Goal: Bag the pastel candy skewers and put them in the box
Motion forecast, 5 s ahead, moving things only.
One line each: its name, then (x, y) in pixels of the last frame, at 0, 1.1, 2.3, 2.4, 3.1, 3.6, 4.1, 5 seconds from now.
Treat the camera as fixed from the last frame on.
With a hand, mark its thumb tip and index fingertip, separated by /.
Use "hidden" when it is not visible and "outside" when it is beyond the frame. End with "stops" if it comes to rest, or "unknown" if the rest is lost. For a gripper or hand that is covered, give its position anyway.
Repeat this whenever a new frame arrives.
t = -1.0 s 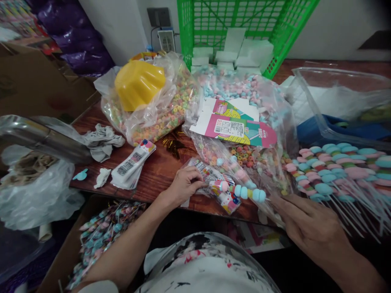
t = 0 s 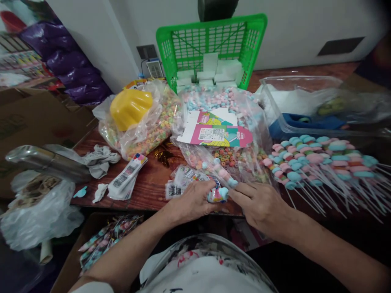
pastel candy skewer, blue end: (215, 194) (209, 198) (212, 194) (215, 198) (215, 199) (209, 208) (213, 222) (200, 208)
clear printed candy sleeve: (211, 195) (209, 198) (212, 194) (215, 198) (215, 199) (208, 210) (212, 224) (200, 208)
left hand: (225, 207)/(219, 198) (217, 183)/(218, 184) (207, 174)/(213, 172) (205, 180)/(211, 171) (214, 197)/(221, 198) (211, 195)/(215, 199) (217, 202)/(219, 214) (212, 202)/(213, 212)
right hand: (242, 197)/(230, 201) (224, 187)/(208, 179) (221, 200)/(215, 194) (225, 197)/(219, 195) (225, 193)/(221, 192) (216, 195)/(214, 194) (214, 198)/(207, 186) (214, 195)/(216, 203)

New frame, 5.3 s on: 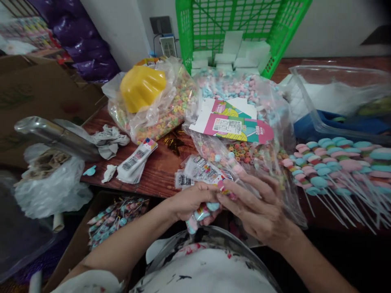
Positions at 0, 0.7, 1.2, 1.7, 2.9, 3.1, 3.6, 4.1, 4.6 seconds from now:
pastel candy skewer, blue end: (202, 214) (170, 199) (152, 190) (155, 191) (155, 191) (156, 191) (159, 191) (166, 193) (179, 199)
clear printed candy sleeve: (201, 216) (169, 201) (152, 192) (154, 193) (155, 192) (156, 193) (159, 193) (166, 193) (178, 199)
gold twist tie: hidden hidden hidden hidden hidden (186, 152) (178, 156) (167, 163) (185, 173)
left hand: (222, 201)/(219, 208) (179, 191)/(182, 200) (158, 175)/(162, 181) (159, 175)/(165, 178) (158, 174)/(163, 178) (160, 174)/(165, 179) (163, 175)/(168, 180) (175, 168)/(180, 174) (191, 175)/(192, 188)
right hand: (235, 204)/(222, 201) (189, 178)/(194, 187) (190, 146)/(190, 148) (186, 151)/(192, 153) (191, 143)/(191, 146) (191, 144)/(191, 147) (193, 152)/(193, 153) (182, 166)/(171, 166) (200, 177)/(188, 170)

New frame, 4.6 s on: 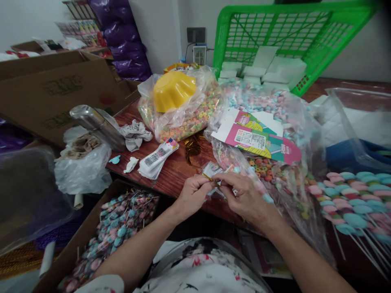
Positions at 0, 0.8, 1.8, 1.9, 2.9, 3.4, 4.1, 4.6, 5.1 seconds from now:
pastel candy skewer, blue end: (202, 204) (232, 225) (285, 177) (290, 172) (203, 203) hidden hidden hidden hidden
clear printed candy sleeve: (201, 204) (231, 226) (285, 177) (290, 172) (203, 203) hidden hidden hidden hidden
gold twist tie: (209, 179) (253, 213) (282, 187) (278, 190) hidden hidden hidden hidden hidden
left hand: (216, 182)/(215, 195) (263, 231)/(252, 235) (273, 202)/(287, 204) (274, 199)/(281, 203) (205, 205)/(217, 196) (118, 237)/(123, 237) (236, 198)/(243, 198) (237, 200)/(246, 198) (233, 195)/(238, 198)
right hand: (224, 186)/(213, 176) (269, 231)/(260, 236) (292, 186)/(290, 195) (289, 195)/(287, 204) (216, 202)/(221, 210) (207, 249)/(203, 254) outside outside outside

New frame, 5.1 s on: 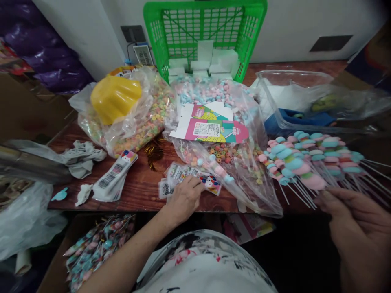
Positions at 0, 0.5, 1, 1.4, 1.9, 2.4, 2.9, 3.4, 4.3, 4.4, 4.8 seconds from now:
pastel candy skewer, pink end: (299, 167) (248, 183) (247, 183) (246, 183) (246, 183) (248, 181) (235, 189) (209, 189) (211, 187) (214, 187) (221, 201)
clear printed candy sleeve: (200, 177) (200, 177) (199, 181) (194, 175) (194, 175) (196, 178) (192, 180) (185, 184) (188, 183) (190, 183) (207, 204)
left hand: (199, 188)/(204, 190) (200, 184)/(202, 187) (192, 186)/(198, 178) (183, 183)/(192, 183) (186, 185)/(190, 188) (183, 184)/(185, 189) (183, 184)/(184, 186) (186, 186)/(185, 188) (191, 186)/(193, 187) (193, 188)/(198, 180) (226, 227)/(220, 206)
right hand: (313, 198)/(317, 189) (272, 202)/(270, 196) (271, 203)/(270, 197) (270, 203)/(269, 197) (270, 202)/(270, 196) (271, 202)/(272, 196) (260, 205)/(258, 199) (238, 196)/(229, 193) (246, 194)/(233, 190) (250, 195)/(236, 191) (262, 201)/(247, 199)

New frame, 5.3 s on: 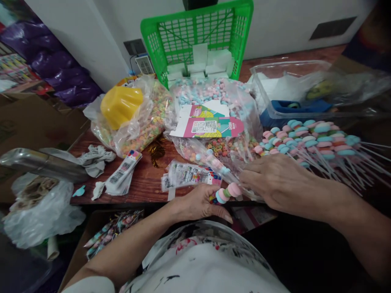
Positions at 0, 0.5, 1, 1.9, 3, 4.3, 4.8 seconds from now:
pastel candy skewer, pink end: (222, 195) (224, 197) (228, 198) (224, 199) (224, 200) (216, 206) (213, 195)
clear printed candy sleeve: (212, 199) (217, 204) (218, 199) (220, 202) (212, 201) (215, 205) (212, 195)
left hand: (235, 223)/(232, 207) (234, 237)/(236, 198) (236, 226)/(241, 185) (240, 223)/(233, 167) (225, 215)/(221, 205) (232, 231)/(223, 212) (238, 234)/(236, 208)
right hand: (256, 180)/(252, 189) (251, 177)/(251, 182) (256, 186)/(261, 196) (244, 184)/(242, 189) (263, 205)/(250, 205) (249, 192)/(244, 204) (230, 205)/(225, 208)

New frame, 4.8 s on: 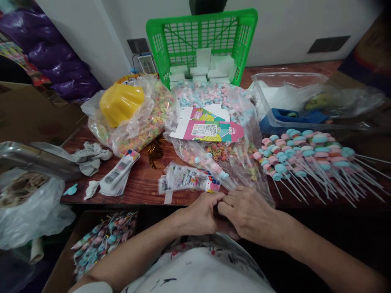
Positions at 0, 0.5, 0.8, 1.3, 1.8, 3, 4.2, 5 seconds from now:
pastel candy skewer, pink end: (212, 201) (209, 190) (203, 183) (195, 193) (196, 201) (152, 232) (149, 198) (175, 191)
clear printed candy sleeve: (212, 200) (209, 190) (203, 183) (195, 194) (196, 202) (151, 233) (148, 199) (175, 192)
gold twist tie: hidden hidden hidden hidden hidden hidden (146, 167) (181, 176)
left hand: (238, 242)/(235, 215) (218, 185)/(218, 191) (203, 172)/(206, 174) (193, 178)/(198, 191) (198, 182)/(201, 194) (174, 213)/(173, 222) (156, 181)/(158, 190) (183, 176)/(180, 190)
right hand: (229, 211)/(224, 214) (224, 183)/(221, 190) (211, 177)/(207, 172) (201, 181)/(190, 175) (204, 178)/(195, 176) (181, 204)/(179, 211) (154, 170)/(148, 173) (192, 180)/(187, 179)

